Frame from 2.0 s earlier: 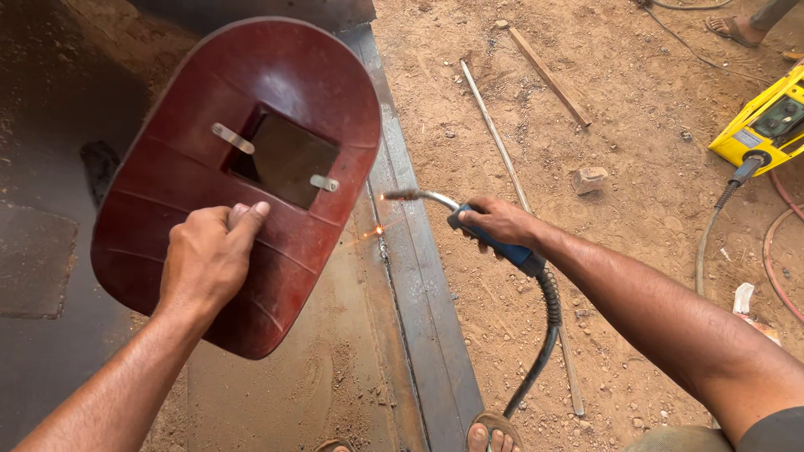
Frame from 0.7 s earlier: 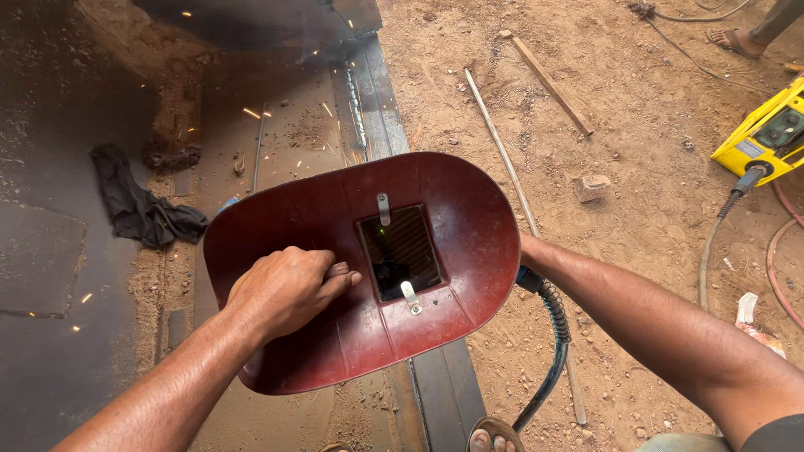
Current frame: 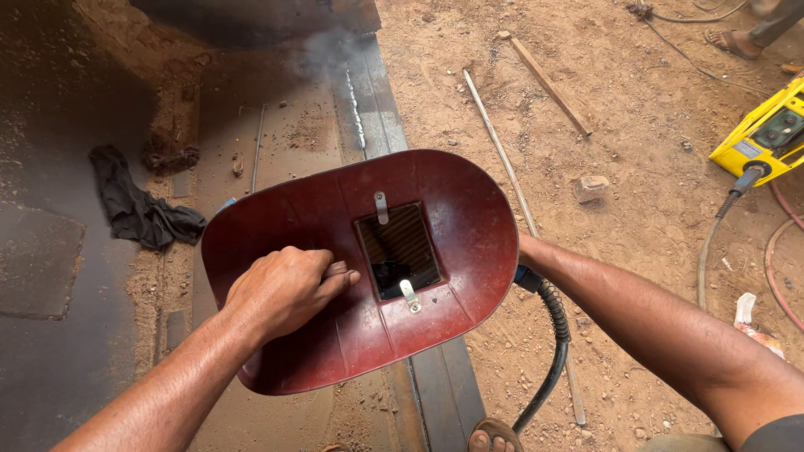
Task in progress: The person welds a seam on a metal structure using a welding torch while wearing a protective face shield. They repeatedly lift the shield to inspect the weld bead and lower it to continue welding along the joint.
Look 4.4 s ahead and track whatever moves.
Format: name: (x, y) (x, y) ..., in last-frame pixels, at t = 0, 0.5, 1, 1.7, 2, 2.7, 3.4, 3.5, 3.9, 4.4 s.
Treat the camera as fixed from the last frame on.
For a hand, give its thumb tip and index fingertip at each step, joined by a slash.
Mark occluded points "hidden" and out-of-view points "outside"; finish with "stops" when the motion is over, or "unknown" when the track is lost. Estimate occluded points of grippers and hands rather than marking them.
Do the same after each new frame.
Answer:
dark red handheld welding shield: (359, 271) (355, 270) (347, 266) (240, 201) (235, 208) (323, 242) (344, 251) (344, 251) (342, 253) (334, 241)
blue-handled welding torch: (525, 277) (521, 274) (511, 270) (466, 217) (468, 230) (492, 257) (508, 260) (509, 260) (504, 259) (500, 257)
left hand: (357, 274)/(318, 289) (348, 269)/(315, 288) (348, 266)/(319, 275) (258, 197)/(238, 229) (263, 209)/(229, 239) (320, 239)/(285, 260) (335, 248)/(300, 273) (335, 248)/(301, 274) (334, 248)/(297, 272) (333, 239)/(296, 263)
right hand: (456, 246)/(453, 249) (456, 247)/(453, 249) (455, 247)/(452, 246) (456, 220)/(456, 225) (455, 230)/(459, 234) (448, 236)/(448, 235) (453, 246)/(439, 232) (450, 245)/(437, 235) (449, 246)/(434, 232) (449, 237)/(442, 232)

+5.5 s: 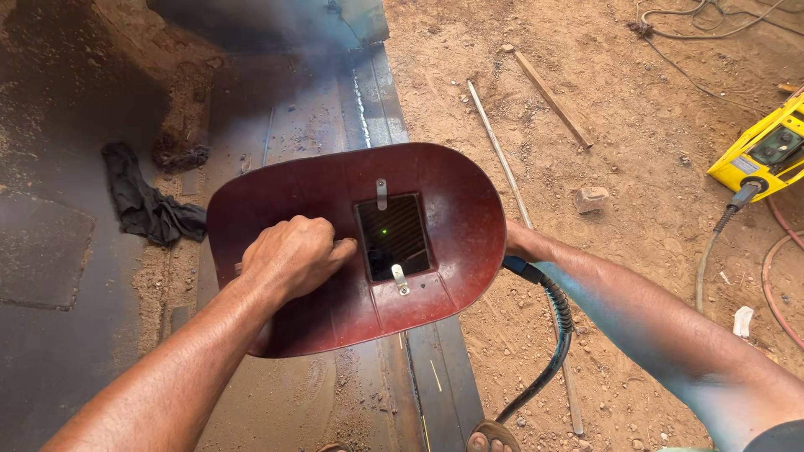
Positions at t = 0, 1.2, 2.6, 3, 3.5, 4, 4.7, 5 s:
dark red handheld welding shield: (356, 250) (299, 200) (361, 249) (323, 225) (326, 229) (356, 246) (335, 233) (267, 191)
blue-handled welding torch: (514, 265) (468, 233) hidden hidden (493, 259) (509, 265) (498, 261) (460, 234)
left hand: (349, 244)/(317, 262) (306, 200)/(278, 233) (353, 247)/(322, 270) (327, 221)/(296, 247) (330, 227)/(298, 254) (350, 244)/(315, 261) (336, 232)/(302, 260) (279, 195)/(258, 239)

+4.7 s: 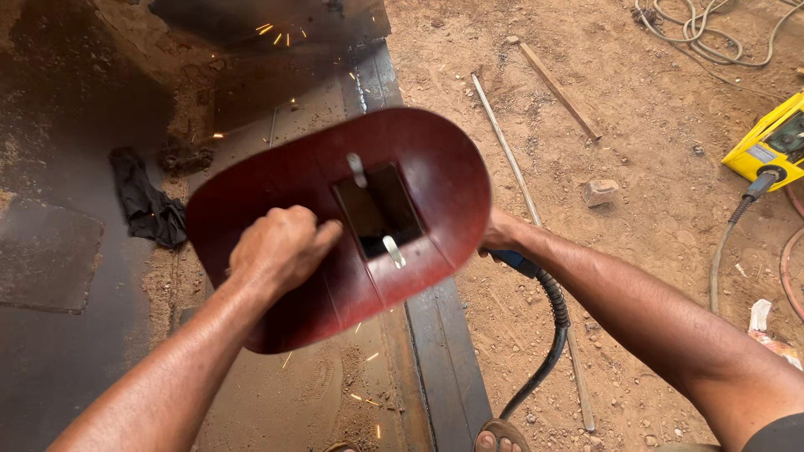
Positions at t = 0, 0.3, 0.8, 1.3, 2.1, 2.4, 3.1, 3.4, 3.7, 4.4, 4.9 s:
dark red handheld welding shield: (338, 230) (270, 188) (363, 244) (360, 244) (317, 216) (237, 158) (228, 163) (229, 168) (236, 168) (246, 189) (240, 198)
blue-handled welding torch: (502, 256) (464, 229) (517, 262) (514, 261) (479, 227) (497, 213) (497, 221) (483, 226) (484, 240) (478, 254) (478, 255)
left hand: (339, 228)/(305, 256) (282, 192)/(262, 236) (360, 240)/(326, 260) (356, 241)/(323, 261) (322, 211)/(292, 240) (252, 169)/(242, 207) (240, 174)/(249, 222) (242, 175)/(247, 219) (248, 178)/(245, 218) (258, 183)/(248, 213) (252, 186)/(239, 218)
right hand: (449, 225)/(453, 228) (452, 228)/(458, 233) (448, 226)/(450, 228) (448, 228)/(449, 227) (456, 225)/(458, 221) (487, 222)/(484, 216) (487, 220)/(489, 227) (469, 247)/(475, 232) (475, 263)/(477, 252) (462, 240)/(474, 270) (464, 241)/(476, 268)

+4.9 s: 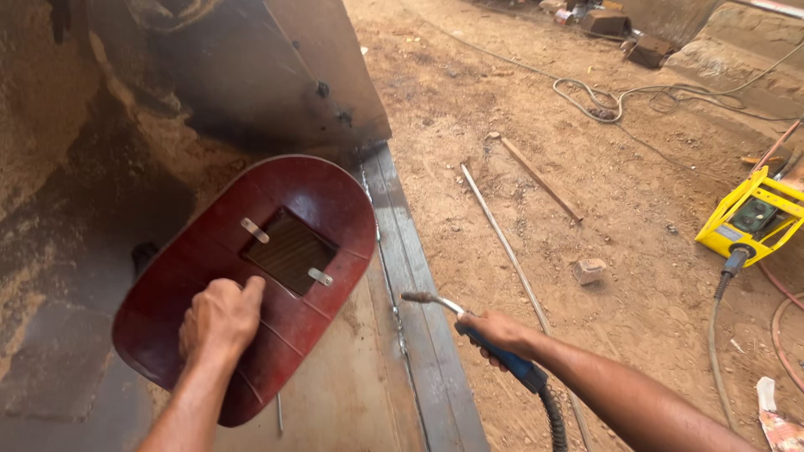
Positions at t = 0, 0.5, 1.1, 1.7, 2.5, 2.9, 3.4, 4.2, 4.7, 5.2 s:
dark red handheld welding shield: (245, 289) (235, 279) (300, 296) (374, 327) (373, 327) (374, 330) (348, 314) (363, 320) stops
blue-handled welding torch: (475, 330) (467, 321) (467, 322) (525, 356) (524, 354) (524, 355) (501, 343) (511, 346) stops
left hand: (257, 278)/(243, 308) (244, 279)/(227, 315) (299, 290)/(278, 322) (359, 321)/(328, 337) (360, 322)/(329, 341) (358, 323)/(327, 338) (341, 309)/(311, 322) (353, 314)/(325, 325) (356, 318)/(328, 333) (354, 317)/(326, 342)
right hand: (459, 317)/(474, 344) (452, 308)/(470, 334) (450, 305)/(469, 332) (453, 306)/(465, 327) (451, 304)/(465, 328) (450, 303)/(465, 328) (450, 301)/(466, 328) (450, 301)/(465, 329) stops

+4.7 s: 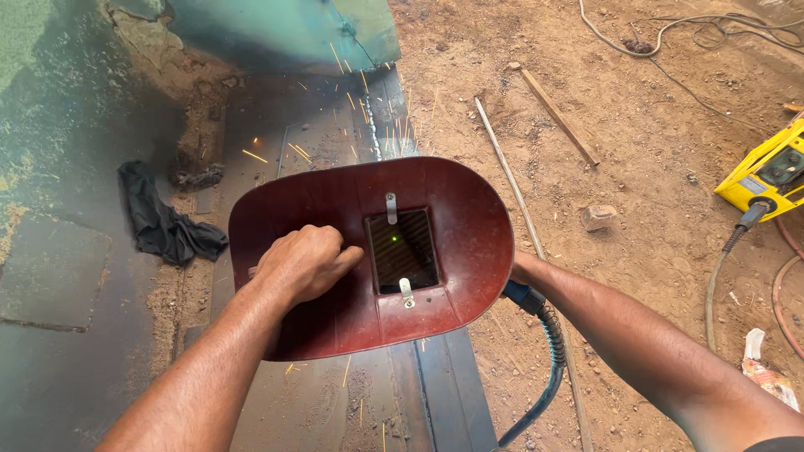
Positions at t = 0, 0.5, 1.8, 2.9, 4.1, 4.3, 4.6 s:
dark red handheld welding shield: (369, 259) (367, 257) (377, 260) (280, 199) (373, 254) (371, 255) (360, 248)
blue-handled welding torch: (516, 293) (514, 290) (516, 292) (469, 259) (509, 291) (507, 291) (497, 285)
left hand: (358, 253)/(327, 267) (355, 252)/(326, 276) (365, 252)/(334, 262) (287, 198)/(274, 232) (362, 245)/(333, 264) (362, 246)/(332, 267) (351, 239)/(322, 259)
right hand: (454, 243)/(463, 269) (455, 244)/(462, 267) (457, 261)/(469, 277) (450, 243)/(468, 272) stops

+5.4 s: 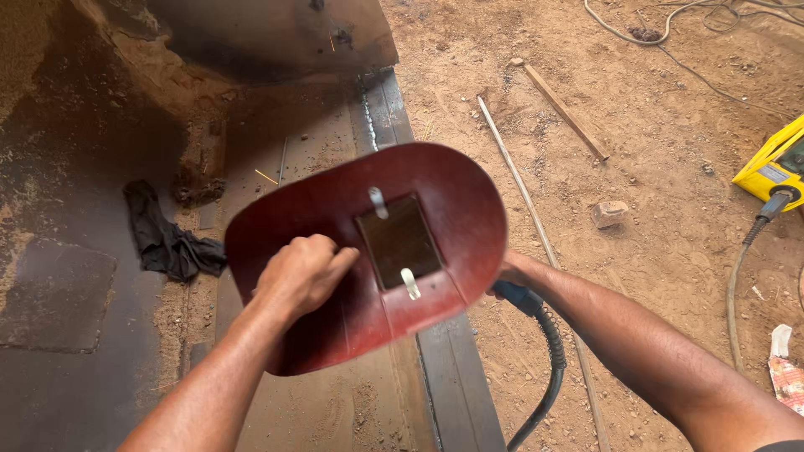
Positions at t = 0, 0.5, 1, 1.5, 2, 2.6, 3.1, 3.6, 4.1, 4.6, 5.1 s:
dark red handheld welding shield: (364, 259) (376, 265) (360, 254) (309, 224) (385, 266) (381, 266) (317, 221) (357, 249) (381, 266) (380, 267) (299, 214)
blue-handled welding torch: (505, 290) (516, 297) (502, 288) (474, 265) (526, 299) (521, 297) (476, 265) (501, 286) (523, 298) (522, 298) (477, 263)
left hand: (355, 250)/(329, 272) (365, 259)/(336, 278) (351, 246)/(324, 270) (308, 222)/(294, 260) (371, 261)/(343, 284) (368, 259)/(340, 281) (318, 218)/(300, 251) (348, 240)/(324, 269) (369, 259)/(340, 284) (368, 259)/(340, 283) (303, 216)/(288, 257)

